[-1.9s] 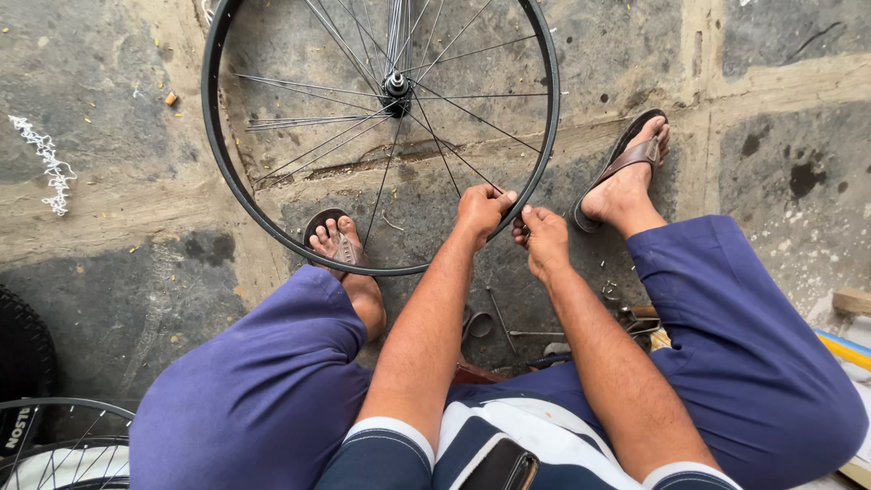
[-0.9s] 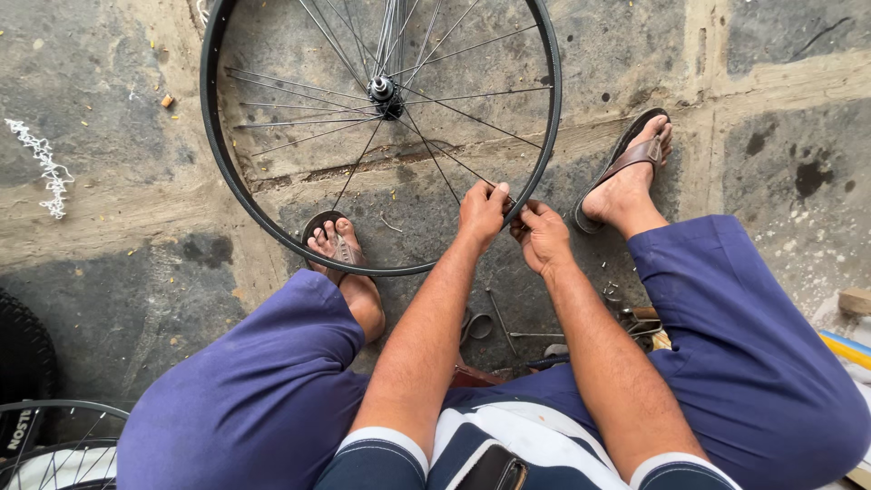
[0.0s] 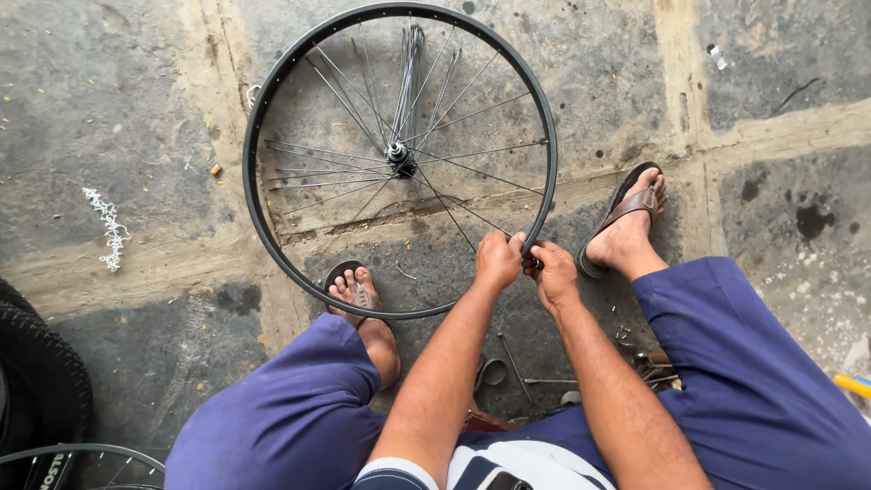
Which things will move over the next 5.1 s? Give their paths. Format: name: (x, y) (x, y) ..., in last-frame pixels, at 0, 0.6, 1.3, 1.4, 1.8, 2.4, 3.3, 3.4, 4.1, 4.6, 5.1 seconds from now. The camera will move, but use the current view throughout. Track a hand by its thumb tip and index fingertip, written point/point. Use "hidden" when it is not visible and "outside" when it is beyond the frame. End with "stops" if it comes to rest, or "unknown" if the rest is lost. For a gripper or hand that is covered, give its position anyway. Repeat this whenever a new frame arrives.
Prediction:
black bicycle wheel with partly laced spokes: (400, 161) (400, 162) (416, 147) (419, 146) stops
left hand: (521, 229)/(506, 238) (525, 230)/(519, 233) (519, 239)/(520, 247) (527, 237)/(525, 249) (532, 230)/(527, 240) (534, 229)/(529, 242) (528, 229)/(523, 243) (526, 229)/(523, 241) (534, 241)/(530, 240) (533, 238)/(517, 222) (530, 237)/(513, 221)
right hand: (533, 240)/(523, 237) (538, 231)/(527, 240) (561, 197)/(556, 207) (568, 197)/(560, 202) (573, 249)/(572, 236) (544, 259)/(547, 250) (531, 255)/(545, 246) (530, 256)/(543, 245) (525, 250)/(529, 242) (532, 253)/(533, 240) (532, 250)/(535, 237)

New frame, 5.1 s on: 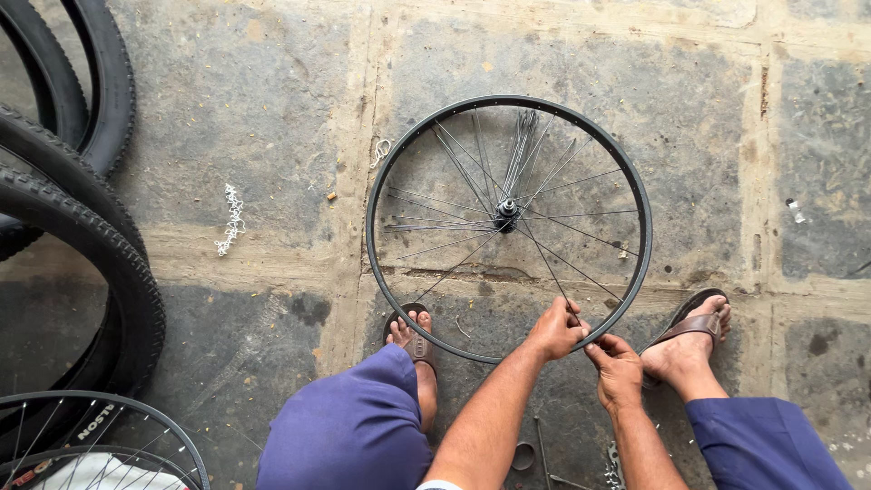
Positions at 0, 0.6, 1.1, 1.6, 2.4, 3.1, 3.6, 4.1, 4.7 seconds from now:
black bicycle wheel with partly laced spokes: (506, 220) (505, 220) (505, 218) (503, 218) (502, 218) (479, 231) (481, 235) (492, 232) (486, 235)
left hand: (588, 328)/(573, 309) (589, 326)/(572, 304) (590, 327)/(573, 306) (589, 326)/(573, 307) (592, 328)/(573, 307) (486, 271)/(481, 280) (469, 239)/(479, 248) (479, 219)/(476, 211) (472, 221)/(471, 217)
right hand: (586, 342)/(591, 330) (585, 342)/(591, 328) (586, 341)/(593, 326) (585, 340)/(593, 327) (602, 334)/(599, 327) (608, 297)/(591, 311) (590, 306)/(594, 306) (591, 318)/(592, 321) (591, 316)/(588, 320)

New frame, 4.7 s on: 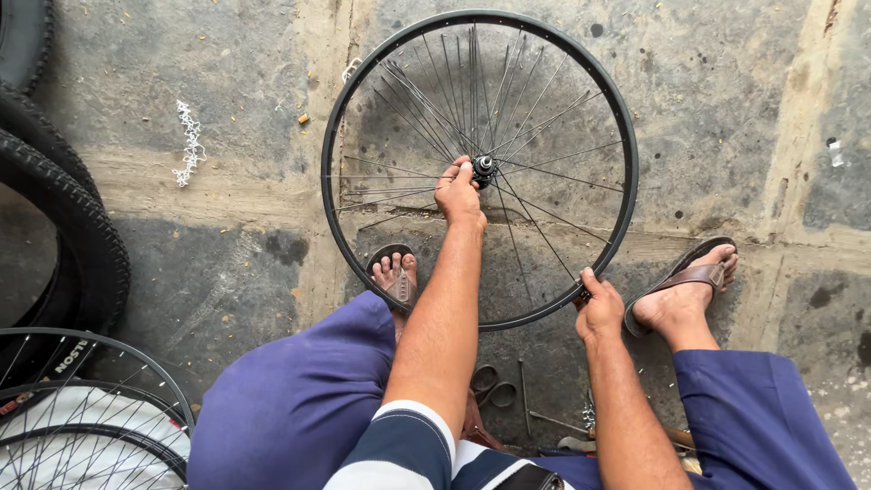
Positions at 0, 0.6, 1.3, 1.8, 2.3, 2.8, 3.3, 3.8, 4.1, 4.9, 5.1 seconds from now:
black bicycle wheel with partly laced spokes: (482, 170) (480, 168) (483, 168) (482, 167) (480, 167) (486, 161) (492, 154) stops
left hand: (466, 154)/(466, 149) (451, 153)/(448, 149) (464, 145)/(460, 136) (458, 153)/(422, 145) (431, 221)/(420, 218) (532, 261)/(515, 258) (578, 266)/(575, 276) (586, 266)/(583, 277) stops
right hand: (588, 263)/(584, 266) (591, 261)/(588, 262) (589, 263)/(586, 265) (587, 263)/(585, 266) (576, 264)/(577, 274) (609, 245)/(617, 269) (637, 257)/(638, 247) (621, 290)/(614, 297) (601, 298)/(601, 291) (583, 289)/(588, 281) (585, 285)/(594, 277)

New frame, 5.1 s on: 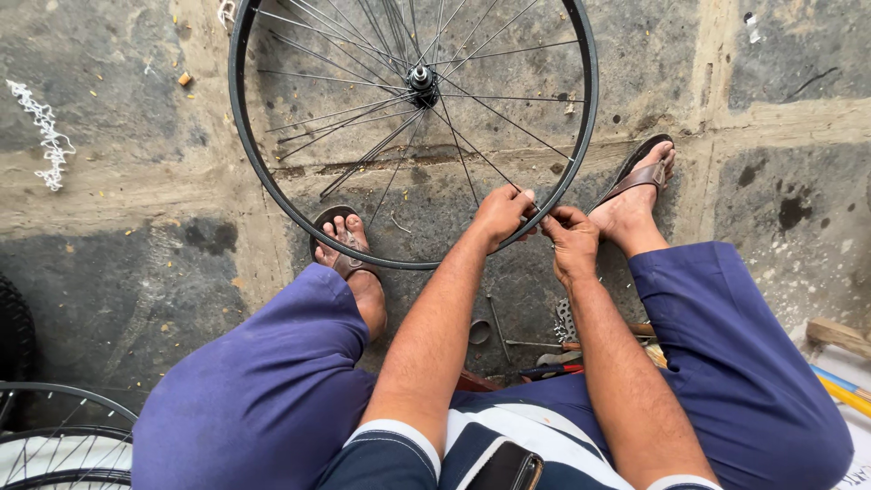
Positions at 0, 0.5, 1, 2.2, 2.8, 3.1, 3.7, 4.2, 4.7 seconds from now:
left hand: (536, 194)/(536, 200) (541, 195)/(533, 204) (536, 196)/(530, 202) (537, 195)/(526, 213) (539, 195)/(539, 201) (537, 196)/(532, 205) (495, 162)/(475, 159) (511, 182)/(512, 186) (536, 192)/(537, 199)
right hand: (538, 209)/(545, 200) (536, 207)/(543, 196) (534, 213)/(538, 196) (546, 208)/(546, 198) (546, 203)/(544, 196) (542, 202)/(534, 195) (541, 202)/(538, 196) (552, 192)/(548, 184) (566, 199)/(566, 190)

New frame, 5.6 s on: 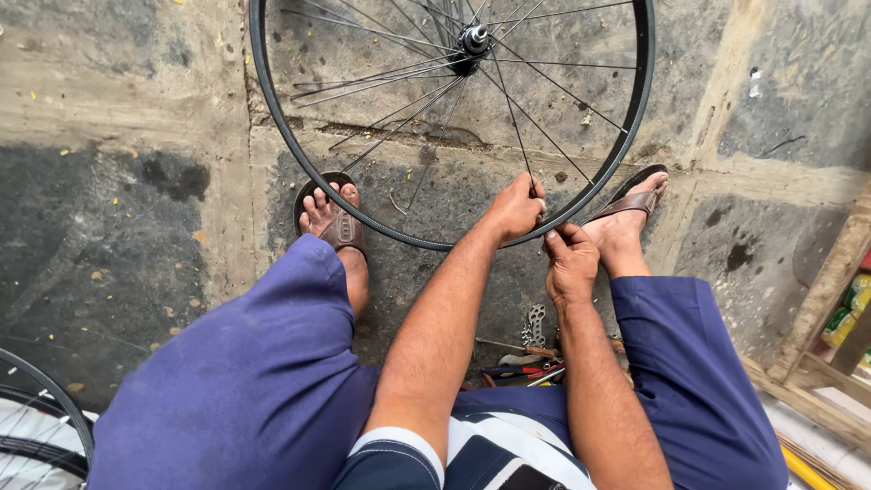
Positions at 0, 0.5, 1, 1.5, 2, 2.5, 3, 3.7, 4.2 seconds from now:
black bicycle wheel with partly laced spokes: (465, 52) (463, 51) (461, 48) (462, 49) (445, 68) (443, 66) stops
right hand: (548, 229)/(552, 221) (544, 227)/(549, 221) (546, 220)/(558, 217) (533, 217)/(539, 209) (550, 206)/(558, 195) stops

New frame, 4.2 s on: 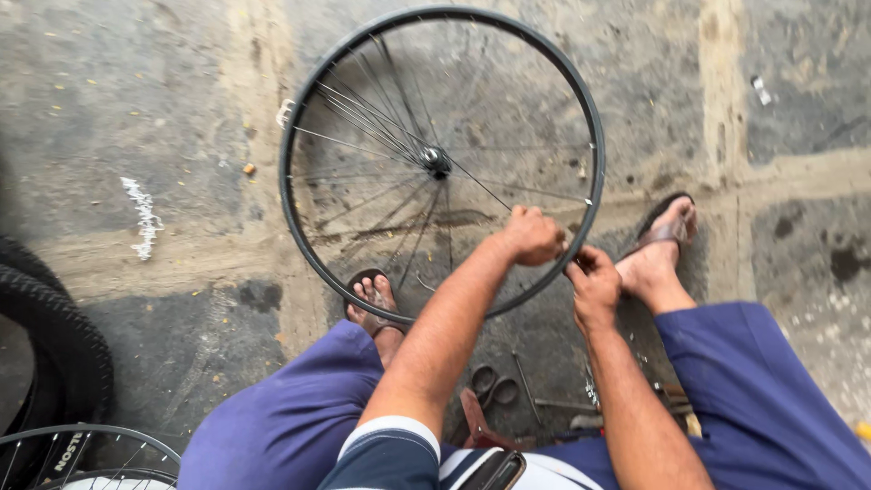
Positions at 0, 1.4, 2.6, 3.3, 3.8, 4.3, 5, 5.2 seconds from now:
left hand: (562, 251)/(557, 245) (546, 256)/(546, 251) (467, 289)/(464, 289) (419, 323)/(408, 311) (424, 323)/(416, 309) (425, 325)/(418, 311) (424, 323)/(419, 318) (462, 317)/(460, 319)
right hand: (565, 260)/(575, 244) (561, 245)/(557, 249) outside (569, 174)/(586, 152) (575, 152)/(589, 132) (567, 128)/(572, 91) (582, 116)/(586, 102) (601, 144)/(603, 142)

